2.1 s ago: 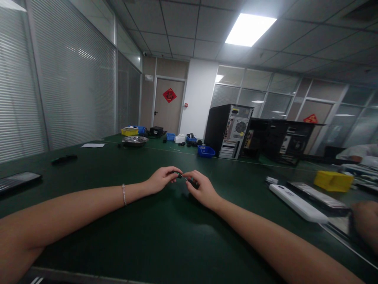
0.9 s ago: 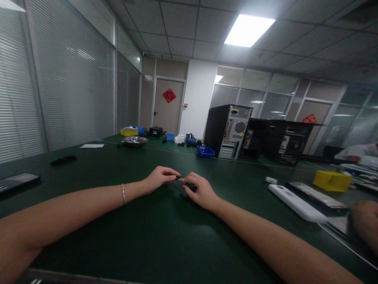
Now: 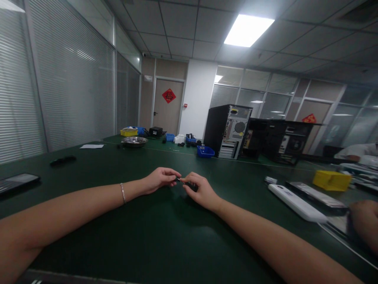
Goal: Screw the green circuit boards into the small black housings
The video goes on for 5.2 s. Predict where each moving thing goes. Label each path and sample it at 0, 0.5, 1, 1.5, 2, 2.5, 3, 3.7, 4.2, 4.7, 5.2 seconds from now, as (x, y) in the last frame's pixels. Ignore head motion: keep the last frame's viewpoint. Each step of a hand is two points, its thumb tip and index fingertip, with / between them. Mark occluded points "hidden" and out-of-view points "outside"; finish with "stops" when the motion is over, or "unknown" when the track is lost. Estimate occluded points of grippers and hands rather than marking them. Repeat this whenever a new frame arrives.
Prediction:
small black housing with circuit board: (177, 178) (176, 178) (168, 168) (174, 172) (177, 175) (179, 178) (178, 181) hidden hidden hidden hidden
left hand: (177, 179)/(181, 176) (179, 177)/(179, 172) (177, 171)/(176, 169) (179, 176)/(181, 168) (178, 179)/(183, 174) (179, 180)/(184, 179) (179, 180)/(184, 181) (185, 195)/(185, 187) (183, 197)/(186, 188) (180, 195)/(183, 184) (181, 195)/(183, 181)
right hand: (183, 187)/(181, 183) (184, 186)/(182, 182) (185, 183)/(183, 180) (185, 183)/(182, 177) (185, 183)/(183, 178) (185, 184)/(183, 181) (186, 181)/(185, 176) (186, 181)/(184, 177) (185, 189)/(183, 184) (185, 190)/(182, 183) (184, 184)/(183, 172)

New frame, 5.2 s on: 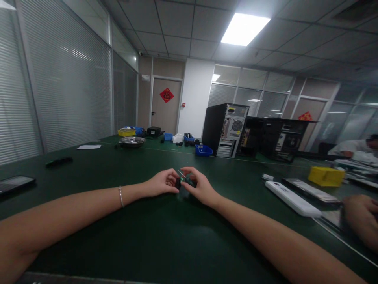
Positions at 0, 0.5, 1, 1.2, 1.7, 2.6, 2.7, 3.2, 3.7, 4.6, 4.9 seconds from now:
small black housing: (178, 183) (178, 182) (176, 184) (177, 181) (150, 153) (169, 168) (171, 172) (174, 176) stops
small green circuit board: (182, 180) (181, 182) (179, 184) hidden hidden (170, 168) (171, 171) (174, 175) stops
left hand: (179, 194)/(181, 180) (181, 192)/(181, 180) (180, 194)/(181, 181) (180, 185)/(182, 178) (152, 149)/(154, 148) (173, 171)/(175, 167) (174, 178)/(177, 170) (175, 179)/(178, 175) stops
right hand: (182, 183)/(181, 171) (180, 186)/(179, 175) (179, 190)/(176, 176) (180, 189)/(176, 175) (184, 183)/(181, 170) (182, 183)/(180, 174) (182, 183)/(180, 175) (182, 185)/(179, 178) stops

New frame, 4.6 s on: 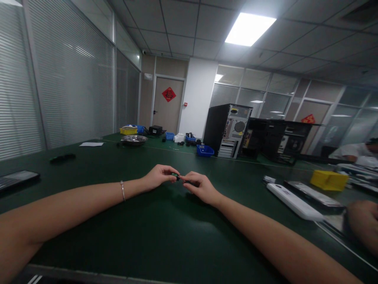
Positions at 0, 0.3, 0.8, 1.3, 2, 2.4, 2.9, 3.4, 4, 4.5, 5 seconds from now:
left hand: (177, 180)/(181, 175) (177, 179)/(181, 175) (178, 179)/(181, 175) (179, 179)/(182, 174) (179, 180)/(182, 170) (177, 175)/(180, 169) (177, 178)/(182, 172) (178, 178)/(182, 174) (181, 188)/(183, 193) (181, 179)/(182, 187) (178, 199)/(180, 187)

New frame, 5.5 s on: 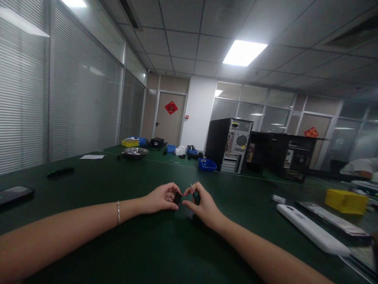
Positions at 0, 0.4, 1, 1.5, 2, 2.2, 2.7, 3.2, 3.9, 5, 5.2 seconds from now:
small dark-handled screwdriver: (196, 196) (194, 201) (194, 199) (194, 199) (193, 198) (190, 200) (188, 204) (187, 204) (188, 205) (187, 202) (187, 202)
small black housing: (177, 199) (177, 200) (179, 198) (162, 176) (130, 167) (151, 172) (174, 194) (172, 195) (174, 197) (172, 192) (171, 193)
small green circuit board: (183, 198) (181, 199) (181, 198) hidden hidden hidden (175, 193) (173, 194) (174, 196) (173, 192) (172, 192)
left hand: (178, 212)/(181, 196) (181, 213)/(181, 196) (184, 208)/(185, 194) (164, 173)/(166, 173) (134, 163)/(136, 162) (153, 170)/(155, 169) (176, 196)/(181, 190) (176, 200)/(178, 195) (175, 200)/(179, 195) (176, 197)/(177, 194) (176, 199)/(178, 187)
right hand: (183, 203)/(185, 196) (181, 202)/(183, 197) (181, 199)/(182, 195) (184, 199)/(185, 191) (184, 199)/(184, 190) (183, 202)/(182, 193) (181, 207)/(180, 197) stops

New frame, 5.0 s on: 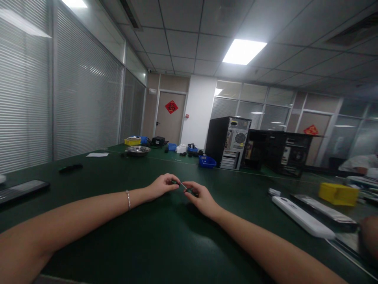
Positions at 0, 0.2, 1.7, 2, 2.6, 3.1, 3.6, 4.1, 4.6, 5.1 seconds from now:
small black housing: hidden hidden hidden hidden hidden hidden (175, 201) (176, 197) (177, 191) (179, 189)
left hand: (179, 187)/(180, 184) (179, 189)/(181, 179) (179, 187)/(182, 182) (179, 187)/(182, 182) (179, 187)/(182, 182) (181, 194)/(180, 197) (182, 193)/(185, 196) (174, 205)/(181, 194) (178, 199)/(182, 190) (179, 195)/(184, 188)
right hand: (184, 193)/(182, 185) (183, 194)/(181, 186) (184, 193)/(182, 187) (184, 194)/(182, 188) (185, 193)/(182, 188) (186, 190)/(184, 185) (186, 191)/(184, 186) (184, 202)/(183, 196) (183, 200)/(182, 195) (185, 197)/(184, 193)

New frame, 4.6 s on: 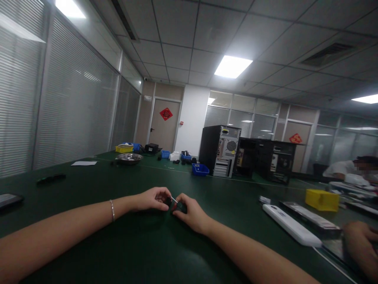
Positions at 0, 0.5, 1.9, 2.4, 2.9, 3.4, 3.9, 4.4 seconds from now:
small dark-handled screwdriver: (180, 205) (182, 203) (181, 205) (186, 197) (186, 196) (185, 197) (185, 199) (181, 202)
small black housing: (168, 202) (170, 199) (169, 203) (174, 200) (174, 196) (174, 199) stops
small green circuit board: (174, 210) (175, 208) (172, 204) (176, 199) (179, 194) (176, 198) (175, 198) (160, 187)
left hand: (168, 210)/(173, 200) (170, 206)/(175, 198) (176, 213)/(171, 202) (178, 208)/(180, 197) (177, 206)/(177, 190) (179, 210)/(176, 193) (180, 212)/(177, 193) (178, 202)/(180, 194)
right hand: (174, 211)/(173, 206) (176, 207)/(175, 204) (172, 206)/(171, 202) (180, 198)/(180, 195) (180, 197)/(180, 193) (178, 199)/(179, 194) (177, 202)/(177, 197) (176, 206)/(175, 200)

